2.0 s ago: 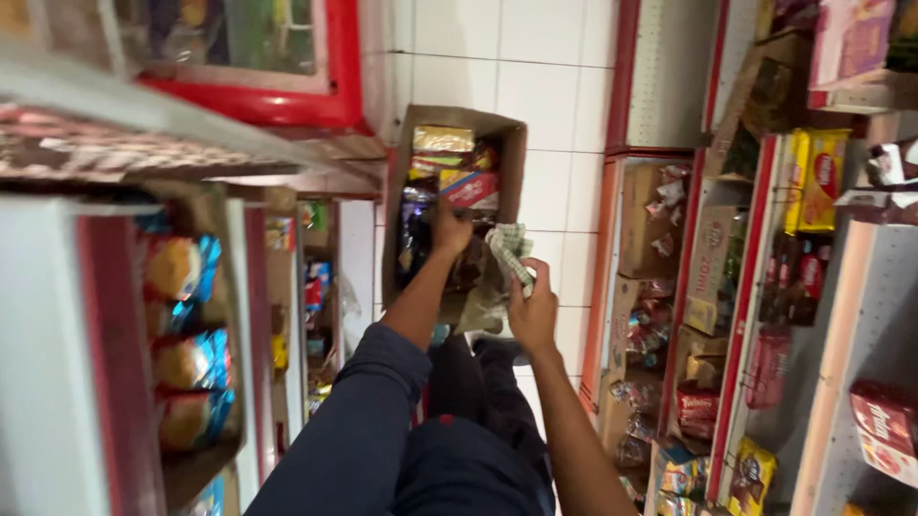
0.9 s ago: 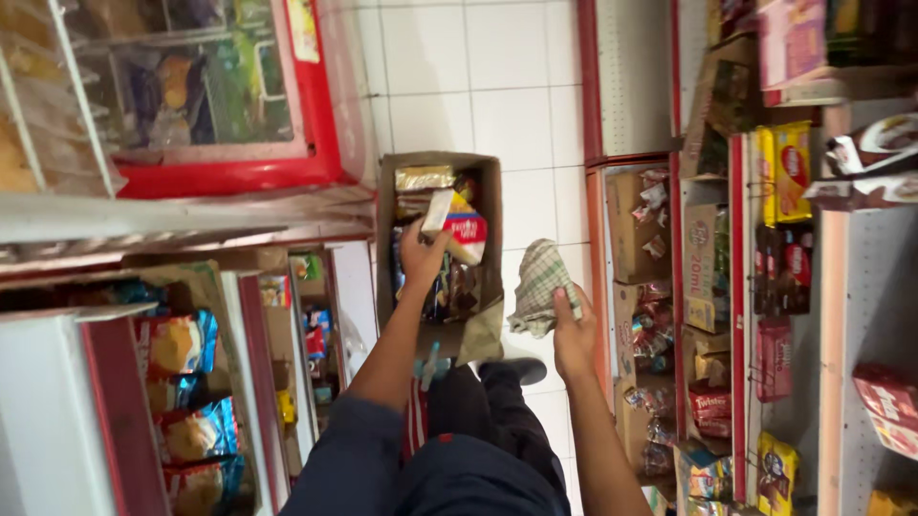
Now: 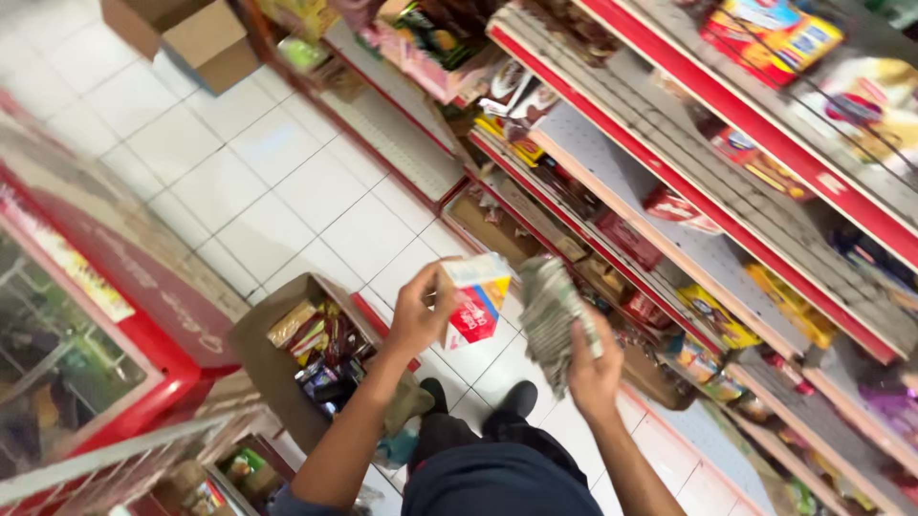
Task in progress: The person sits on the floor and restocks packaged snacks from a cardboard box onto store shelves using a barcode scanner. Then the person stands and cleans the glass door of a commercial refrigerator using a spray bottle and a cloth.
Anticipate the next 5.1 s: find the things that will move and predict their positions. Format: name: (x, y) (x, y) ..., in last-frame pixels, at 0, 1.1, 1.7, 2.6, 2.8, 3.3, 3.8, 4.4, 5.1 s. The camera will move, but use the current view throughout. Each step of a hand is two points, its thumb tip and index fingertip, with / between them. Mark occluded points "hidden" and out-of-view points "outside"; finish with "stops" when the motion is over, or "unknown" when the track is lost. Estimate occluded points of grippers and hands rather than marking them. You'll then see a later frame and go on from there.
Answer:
red Crispy Crackers pack: (475, 298) (548, 283) (559, 309) (563, 276) (575, 276) (576, 299) (552, 282) (414, 326) (352, 340)
green checked cloth: (554, 318) (639, 321) (626, 314) (656, 298) (675, 315) (670, 320) (600, 331) (463, 337) (352, 308)
left hand: (459, 292)/(457, 269) (546, 245)/(553, 244) (570, 286)/(572, 270) (578, 270)/(606, 263) (587, 275)/(607, 266) (621, 309)/(588, 277) (552, 300)/(579, 274) (405, 348)/(378, 339) (387, 349)/(371, 355)
right hand: (576, 324)/(572, 302) (617, 362)/(624, 319) (633, 349)/(631, 316) (649, 334)/(656, 326) (683, 329)/(691, 319) (689, 314)/(674, 294) (592, 286)/(580, 285) (429, 331)/(442, 329) (334, 352)/(317, 326)

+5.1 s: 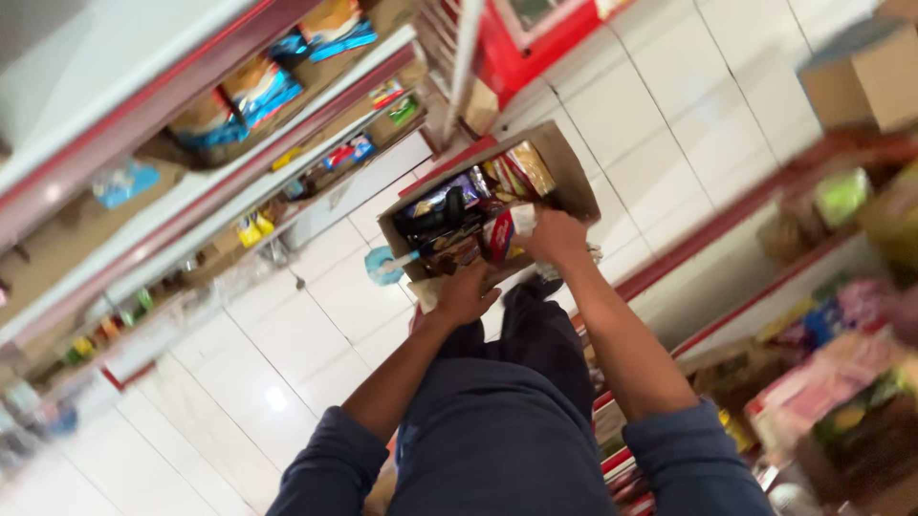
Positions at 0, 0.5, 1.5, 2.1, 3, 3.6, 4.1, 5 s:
red Crispy Crackers pack: (505, 235) (420, 399) stops
green checked cloth: (552, 267) (568, 224) (558, 184) (494, 330) (444, 368) (452, 327) (481, 174) (575, 240)
cardboard box of snacks: (485, 208) (481, 211) (453, 238) (422, 362) (405, 368) (402, 381) stops
red Bintang plastic crate: (438, 169) (438, 169) (438, 169) (438, 169) (438, 169) (438, 169) (470, 184) (544, 266)
left hand: (498, 293)/(493, 271) (547, 246)/(550, 251) (531, 283)/(517, 286) (486, 423)/(474, 430) (445, 409)/(439, 422) (459, 334)/(444, 343) (494, 236)/(484, 256) (591, 305)/(594, 323)
right hand: (509, 239)/(539, 220) (534, 209)/(550, 202) (513, 183)/(519, 172) (455, 339)/(460, 328) (421, 379)/(424, 370) (428, 328)/(416, 320) (460, 177)/(445, 167) (564, 259)/(548, 256)

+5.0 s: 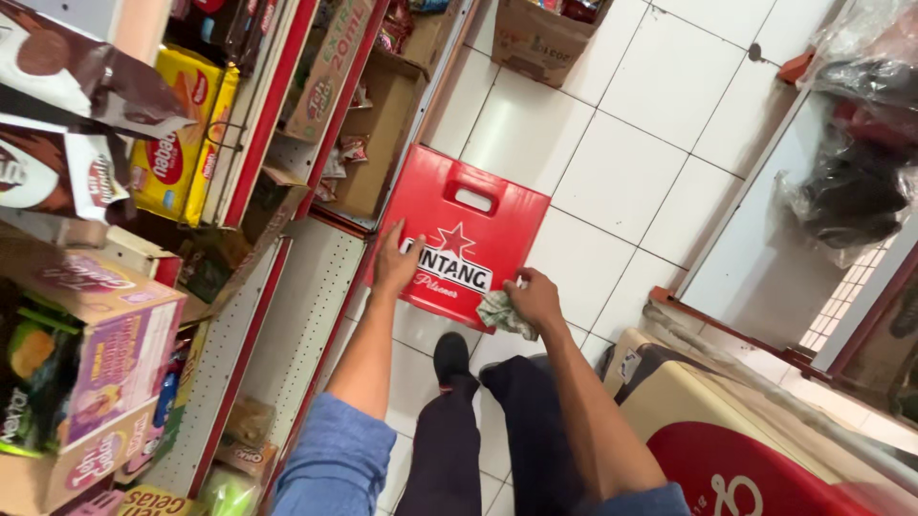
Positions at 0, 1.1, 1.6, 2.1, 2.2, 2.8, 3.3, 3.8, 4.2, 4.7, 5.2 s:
red Crispy Crackers pack: outside outside outside outside outside outside outside outside (535, 41) (531, 34) (560, 34)
green checked cloth: (505, 312) (671, 33) outside (603, 1) (598, 5) (588, 59) (578, 64) (609, 66) stops
cardboard box of snacks: (548, 32) (548, 32) (548, 32) outside outside (571, 27) (571, 11) outside stops
red Bintang plastic crate: (459, 238) (489, 206) stops
left hand: (427, 242)/(403, 220) outside outside (563, 37)/(571, 34) (561, 41)/(570, 39) (551, 100)/(555, 98) (566, 78)/(573, 72) (573, 65)/(564, 52) (549, 42)/(553, 22) (542, 35)/(547, 8) (566, 17)/outside
right hand: (506, 282)/(520, 272) outside outside (598, 18)/(610, 15) (594, 31)/(605, 29) (600, 48)/(609, 54) (592, 43)/(599, 48) (644, 51)/(669, 40) (557, 29)/(573, 19) (530, 47)/(563, 50) (566, 17)/(569, 26)

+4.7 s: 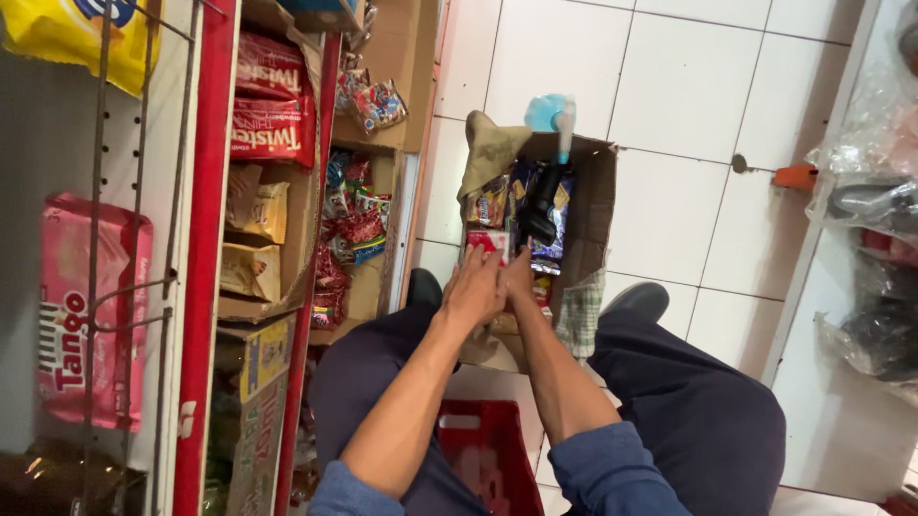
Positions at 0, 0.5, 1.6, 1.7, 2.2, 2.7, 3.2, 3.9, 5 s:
red Crispy Crackers pack: (486, 247) (519, 244) (459, 265) (432, 305) (399, 426) (422, 400) (462, 388) (367, 416) (378, 454)
black barcode scanner: (539, 205) (539, 205) (533, 264) (523, 305) (551, 494) outside outside outside outside
left hand: (501, 284)/(498, 248) (526, 284)/(501, 215) (421, 310)/(465, 272) (367, 374)/(436, 333) outside/(368, 515) outside/(376, 473) outside/(379, 432) outside outside
right hand: (488, 254)/(526, 241) (523, 252)/(529, 251) (533, 273)/(547, 266) (528, 317)/(537, 299) (618, 489)/(538, 494) outside outside outside outside

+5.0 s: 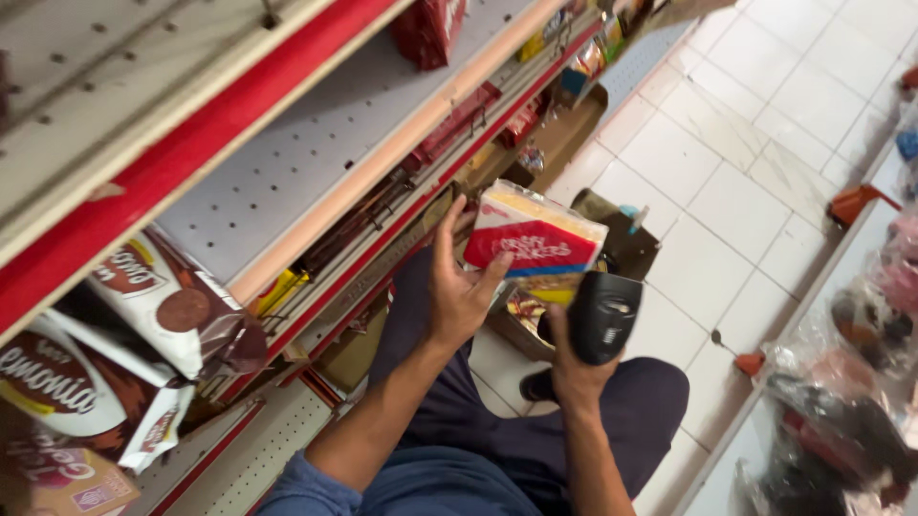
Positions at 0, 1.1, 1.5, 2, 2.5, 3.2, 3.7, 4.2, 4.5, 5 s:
red Crispy Crackers pack: (534, 244) (159, 349) outside hidden outside outside outside outside outside hidden
black barcode scanner: (601, 318) (462, 253) (461, 154) outside outside outside outside outside outside (680, 243)
left hand: (511, 256)/(468, 199) (200, 417)/(155, 433) (142, 326)/(14, 263) (109, 134)/outside (152, 50)/outside (160, 8)/(98, 67) (202, 24)/outside (214, 24)/outside (284, 80)/outside (596, 311)/(601, 286)
right hand: (552, 312)/(573, 304) (391, 272)/(403, 233) (374, 176)/(403, 92) (284, 14)/outside outside (322, 11)/outside outside outside outside (645, 252)/(638, 219)

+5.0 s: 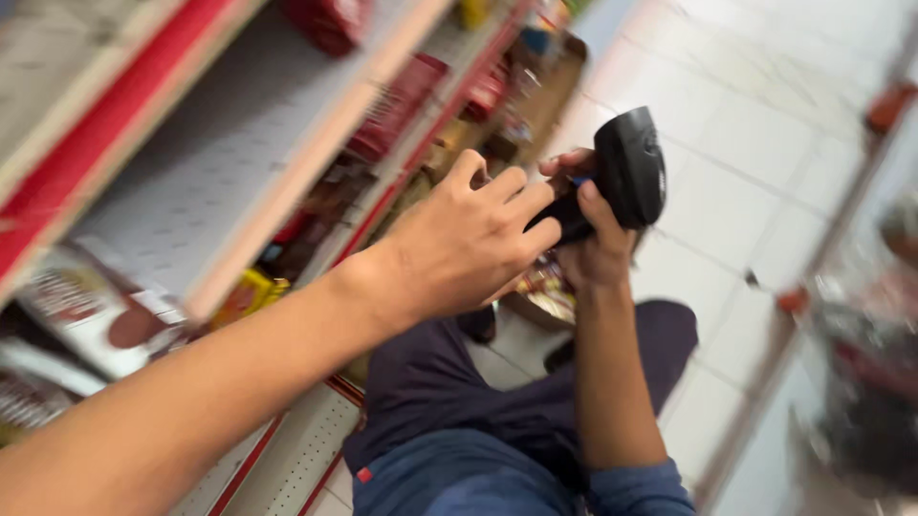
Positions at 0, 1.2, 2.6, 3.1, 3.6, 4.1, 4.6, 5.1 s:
black barcode scanner: (620, 175) (570, 263) (561, 257) (575, 262) (637, 266) (621, 288) (562, 310) (604, 252)
brown Malkist cracker pack: hidden (551, 251) (551, 234) (561, 230) (579, 248) (541, 264) (523, 262) (521, 239)
left hand: (530, 262)/(528, 235) (534, 266)/(542, 243) (547, 259)/(544, 233) (550, 253)/(554, 221) (578, 261)/(578, 228) (526, 258)/(523, 247) (524, 259)/(517, 246) (520, 293)/(515, 265)
right hand: (584, 192)/(574, 160) (558, 257)/(554, 262) (550, 255)/(545, 262) (561, 258)/(558, 261) (611, 263)/(616, 252) (591, 287)/(613, 288) (546, 333)/(556, 311) (570, 265)/(578, 243)

